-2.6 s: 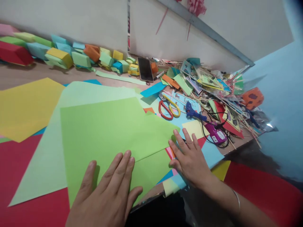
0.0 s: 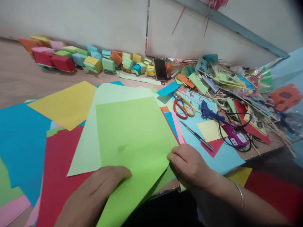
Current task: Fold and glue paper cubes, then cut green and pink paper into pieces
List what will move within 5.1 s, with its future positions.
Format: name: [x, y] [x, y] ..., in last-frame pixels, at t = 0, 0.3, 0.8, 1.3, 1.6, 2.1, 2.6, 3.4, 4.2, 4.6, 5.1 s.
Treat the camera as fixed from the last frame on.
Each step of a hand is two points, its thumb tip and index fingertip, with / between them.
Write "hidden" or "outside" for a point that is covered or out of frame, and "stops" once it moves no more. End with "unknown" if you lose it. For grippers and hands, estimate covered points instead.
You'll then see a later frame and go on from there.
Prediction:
lime green paper triangle: [137, 173] [136, 173] [132, 146] [134, 148] [138, 146] [133, 152] [143, 148] [153, 144] [151, 151] [151, 153] [152, 150]
metal craft knife: [197, 136] [197, 136] [197, 136] [197, 136] [197, 136] [197, 136] [199, 136] [209, 132] [186, 153] [187, 158] [179, 163]
right hand: [173, 157]/[170, 159] [174, 154]/[173, 160] [173, 151]/[173, 155] [167, 159]/[168, 165] [168, 163]/[162, 158] [174, 163]/[166, 159] [201, 149]/[192, 141] [223, 144]/[210, 133] [189, 154]/[181, 153] [190, 160]/[185, 159] [186, 166]/[180, 164]

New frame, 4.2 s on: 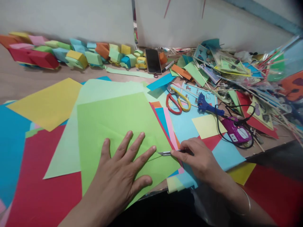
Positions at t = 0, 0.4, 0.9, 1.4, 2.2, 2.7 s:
lime green paper triangle: [137, 150] [138, 152] [139, 150] [139, 150] [131, 153] [127, 154]
metal craft knife: [176, 152] [178, 157] [169, 162] [164, 166] [151, 169] [141, 175]
left hand: [155, 177]/[155, 148] [157, 177]/[156, 148] [157, 176]/[156, 148] [158, 178]/[156, 147] [133, 200]/[133, 160] [132, 199]/[133, 160]
right hand: [179, 153]/[171, 152] [181, 159]/[176, 158] [176, 166]/[171, 163] [168, 171]/[157, 166] [159, 176]/[146, 169] [147, 182]/[133, 176]

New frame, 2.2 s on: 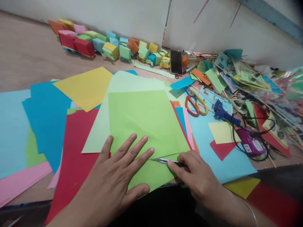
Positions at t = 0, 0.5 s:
metal craft knife: [170, 162] [162, 165]
right hand: [178, 170]/[167, 161] [167, 173]/[156, 165]

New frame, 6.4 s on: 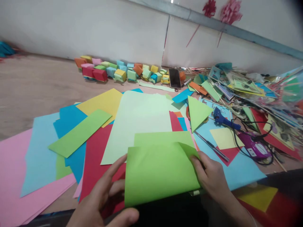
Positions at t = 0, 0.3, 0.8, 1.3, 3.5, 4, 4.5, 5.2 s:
large lime green paper sheet: [161, 170] [162, 173] [162, 174] [160, 179] [162, 192] [154, 141] [155, 145] [155, 145]
left hand: [131, 196]/[120, 154] [132, 187]/[131, 164] [132, 187]/[135, 172] [116, 164]/[119, 161] unknown
right hand: [193, 156]/[194, 164] [196, 155]/[194, 145] [194, 159]/[186, 156] [194, 162]/[185, 158] [195, 162]/[198, 166] [234, 124]/[219, 121] [194, 155]/[188, 154] [192, 159]/[188, 160]

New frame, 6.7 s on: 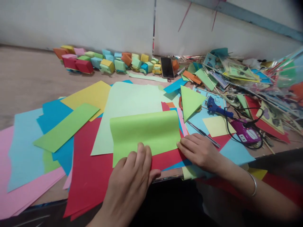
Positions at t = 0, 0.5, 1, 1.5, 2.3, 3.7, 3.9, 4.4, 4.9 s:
left hand: [154, 164]/[148, 149] [168, 178]/[160, 146] [152, 160]/[156, 147] [152, 161]/[162, 146] [151, 162]/[155, 152] [153, 163]/[162, 146] [151, 162]/[163, 145] [147, 161]/[163, 147] [146, 161]/[162, 147]
right hand: [182, 147]/[179, 147] [173, 146]/[174, 150] [142, 162]/[130, 143] [144, 129]/[137, 113] [134, 164]/[117, 153] [102, 112]/[88, 97] [131, 108]/[126, 92] [157, 93]/[156, 80] [160, 110]/[158, 109]

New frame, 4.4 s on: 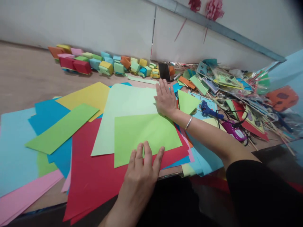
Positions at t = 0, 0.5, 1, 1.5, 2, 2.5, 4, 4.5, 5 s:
large lime green paper sheet: [146, 136] [146, 136] [168, 105] [164, 143] [158, 145] [155, 144] [154, 146] [157, 146] [155, 144]
left hand: [147, 161]/[163, 146] [147, 161]/[162, 147] [150, 165]/[149, 151] [134, 166]/[139, 159] [127, 179]/[134, 173] [129, 173]/[128, 162] [119, 183]/[129, 176] unknown
right hand: [156, 95]/[154, 83] [159, 112]/[157, 111] [176, 116]/[170, 111] [183, 148]/[175, 144] [180, 147]/[174, 148] [173, 140]/[175, 147] [170, 139]/[173, 146] stops

